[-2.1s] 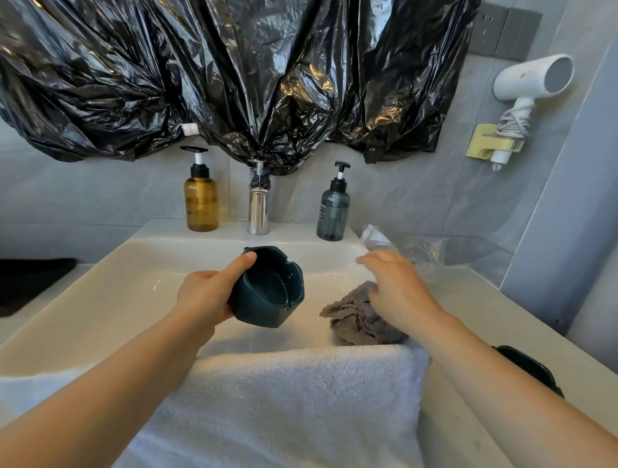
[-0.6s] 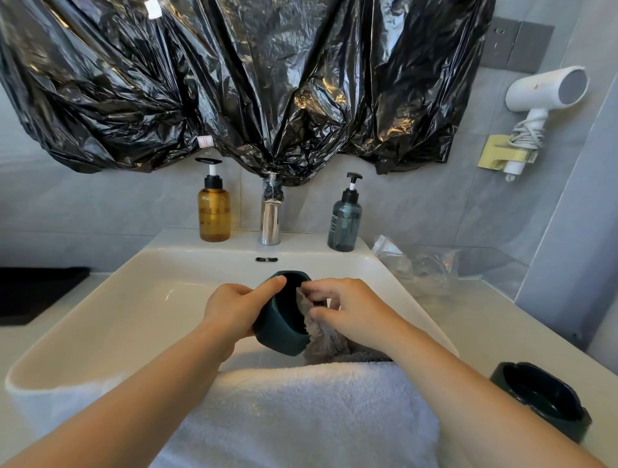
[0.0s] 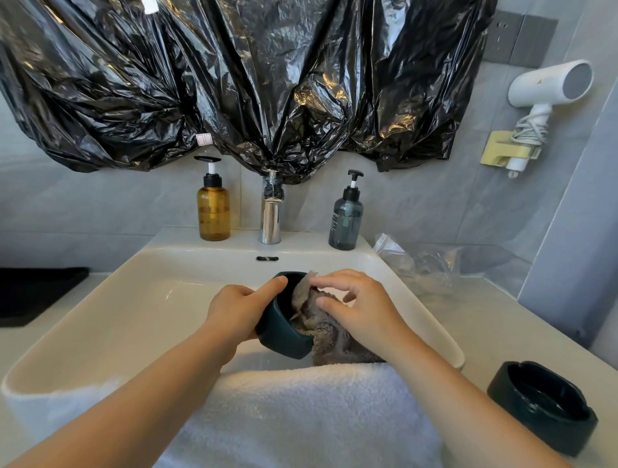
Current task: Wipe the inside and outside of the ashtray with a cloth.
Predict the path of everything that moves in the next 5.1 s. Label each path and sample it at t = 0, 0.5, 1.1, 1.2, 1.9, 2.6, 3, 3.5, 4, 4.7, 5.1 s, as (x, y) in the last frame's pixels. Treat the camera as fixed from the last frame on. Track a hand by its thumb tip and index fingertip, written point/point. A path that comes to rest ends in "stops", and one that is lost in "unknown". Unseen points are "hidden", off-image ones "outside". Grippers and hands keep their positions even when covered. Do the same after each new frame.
dark green ashtray: (286, 316) (281, 302) (286, 295) (287, 295) (290, 290) (283, 296) (277, 288) (295, 299) (305, 304) (303, 304) (304, 289)
gray-brown cloth: (329, 330) (316, 337) (305, 312) (305, 314) (334, 348) (336, 318) (329, 324) (328, 334) (335, 333) (342, 332) (342, 327)
left hand: (284, 276)/(273, 301) (278, 267)/(265, 296) (282, 264)/(274, 291) (282, 265)/(275, 288) (284, 268)/(275, 280) (277, 270)/(268, 274) (269, 264)/(262, 271) (295, 279)/(286, 271) (302, 291)/(301, 282) (311, 282)/(292, 275) (301, 292)/(286, 286)
right hand: (318, 293)/(306, 275) (300, 320)/(285, 304) (286, 333)/(287, 289) (286, 334)/(286, 288) (292, 325)/(302, 322) (327, 281)/(327, 275) (317, 282)/(329, 282) (298, 314)/(323, 323) (327, 299)/(341, 303) (322, 301)/(329, 302) (311, 293)/(334, 292)

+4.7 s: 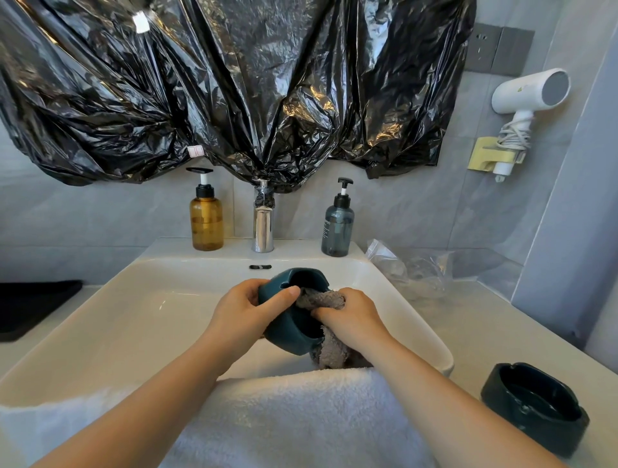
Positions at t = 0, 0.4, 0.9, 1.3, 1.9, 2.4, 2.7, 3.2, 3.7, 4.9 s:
dark green ashtray: (293, 311) (295, 296) (289, 306) (288, 308) (294, 326) (305, 292) (303, 310) (296, 295) (300, 316) (294, 301)
left hand: (299, 289)/(282, 283) (291, 298)/(276, 294) (284, 282)/(279, 294) (283, 281)/(277, 296) (297, 293)/(291, 306) (308, 300)/(293, 288) (303, 307)/(298, 302) (292, 295)/(286, 280) (297, 297)/(296, 297) (290, 293)/(282, 297)
right hand: (313, 307)/(320, 308) (302, 299)/(325, 298) (307, 293)/(314, 285) (291, 318)/(306, 304) (309, 314)/(319, 307) (320, 298)/(325, 304) (323, 291)/(330, 295) (300, 301)/(317, 299) (316, 294)/(319, 286) (309, 298)/(323, 304)

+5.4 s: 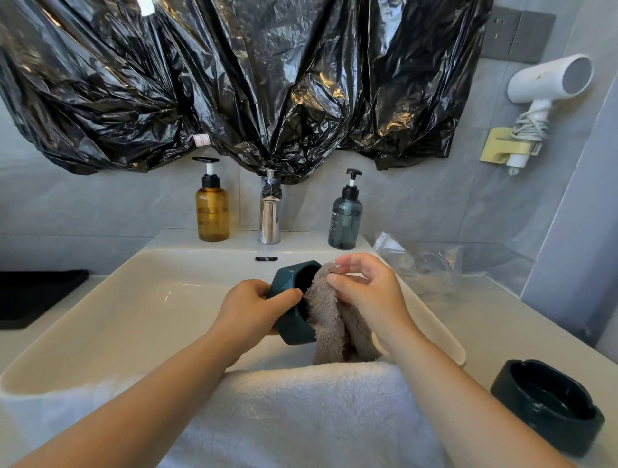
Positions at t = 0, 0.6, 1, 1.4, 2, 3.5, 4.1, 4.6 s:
dark green ashtray: (295, 302) (293, 299) (290, 295) (294, 292) (287, 293) (282, 299) stops
gray-brown cloth: (334, 319) (323, 325) (326, 323) (332, 310) (319, 317) (312, 318) (314, 320) (314, 327)
left hand: (297, 289)/(288, 299) (297, 289)/(284, 295) (292, 284)/(282, 293) (293, 278)/(278, 265) (281, 275)/(277, 270) (279, 275)/(266, 266) (280, 278)/(274, 269) (279, 275)/(277, 270)
right hand: (329, 276)/(334, 262) (314, 296)/(308, 267) (310, 304)/(310, 263) (323, 283)/(343, 275) (311, 292)/(300, 259) (308, 293)/(304, 269) (304, 297)/(293, 267) (304, 311)/(266, 293)

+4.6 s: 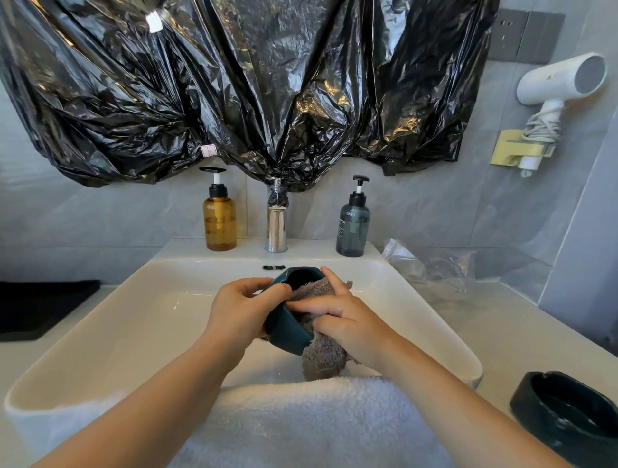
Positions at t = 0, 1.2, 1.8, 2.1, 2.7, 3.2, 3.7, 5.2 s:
dark green ashtray: (294, 311) (274, 302) (285, 288) (299, 289) (326, 306) (289, 313) (289, 315) (304, 315)
gray-brown cloth: (323, 339) (346, 321) (344, 355) (344, 355) (344, 355) (347, 347) (348, 348) (338, 338)
left hand: (286, 285)/(285, 280) (258, 273)/(246, 271) (257, 266)/(257, 268) (265, 263)/(273, 265) (324, 329)/(320, 323) (295, 293)/(294, 301) (288, 294)/(293, 301) (301, 301)/(302, 312)
right hand: (312, 321)/(273, 304) (370, 282)/(359, 277) (330, 279)/(330, 265) (331, 278)/(320, 274) (346, 280)/(335, 291) (358, 326)/(368, 324) (378, 325)/(378, 335) (333, 278)/(322, 279)

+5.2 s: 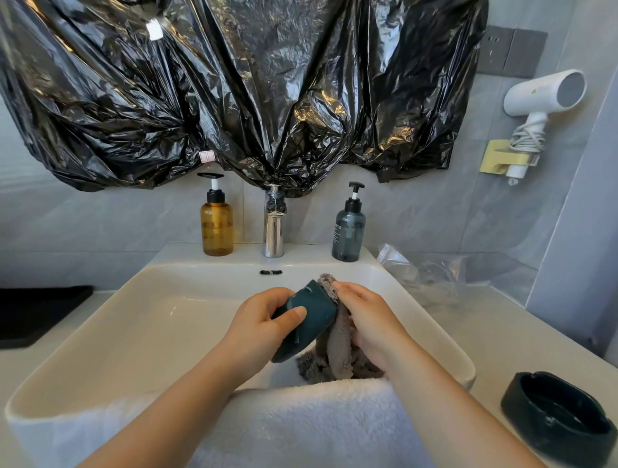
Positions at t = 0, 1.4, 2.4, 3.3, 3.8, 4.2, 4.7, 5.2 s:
dark green ashtray: (304, 319) (300, 324) (309, 326) (308, 327) (304, 326) (315, 334) (294, 345) (300, 326)
gray-brown cloth: (338, 343) (333, 342) (343, 343) (342, 346) (340, 344) (349, 347) (339, 348) (334, 348)
left hand: (301, 306)/(302, 317) (300, 314)/(310, 315) (312, 319)/(320, 317) (301, 318)/(311, 328) (296, 315)/(306, 322) (305, 323)/(316, 331) (305, 302)/(308, 321) (292, 309)/(301, 319)
right hand: (332, 284)/(320, 284) (320, 287)/(319, 280) (335, 283)/(321, 286) (333, 284)/(325, 279) (333, 287)/(325, 285) (338, 285)/(327, 297) (317, 292)/(307, 291) (326, 285)/(317, 276)

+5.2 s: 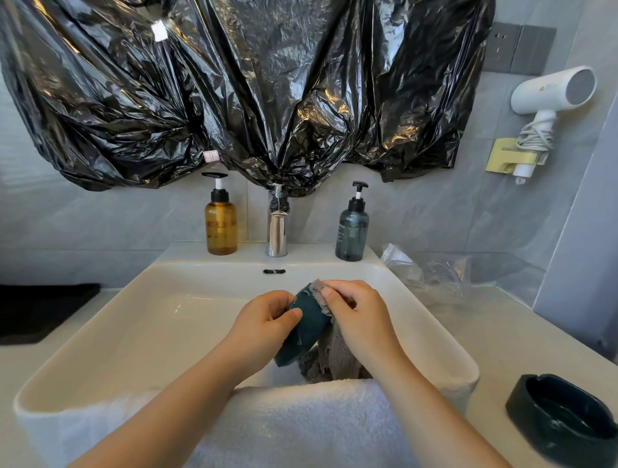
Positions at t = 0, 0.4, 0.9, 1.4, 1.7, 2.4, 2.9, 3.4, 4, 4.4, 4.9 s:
dark green ashtray: (302, 325) (306, 326) (308, 326) (300, 326) (303, 337) (310, 329) (304, 330) (311, 333) (296, 345) (308, 336) (294, 342)
left hand: (294, 308)/(303, 318) (296, 308)/(303, 319) (298, 307)/(307, 318) (297, 309)/(306, 317) (304, 317)/(311, 325) (299, 311)/(312, 318) (297, 315)/(309, 325) (301, 319)/(309, 328) (311, 316)/(306, 330) (308, 319)/(308, 330) (303, 307)/(304, 325)
right hand: (328, 285)/(319, 276) (332, 285)/(319, 285) (335, 290)/(321, 296) (330, 286)/(330, 282) (318, 288)/(315, 288) (336, 285)/(326, 294) (331, 287)/(327, 289) (335, 285)/(326, 296) (314, 295)/(307, 300) (330, 292)/(322, 301) (318, 295)/(309, 300)

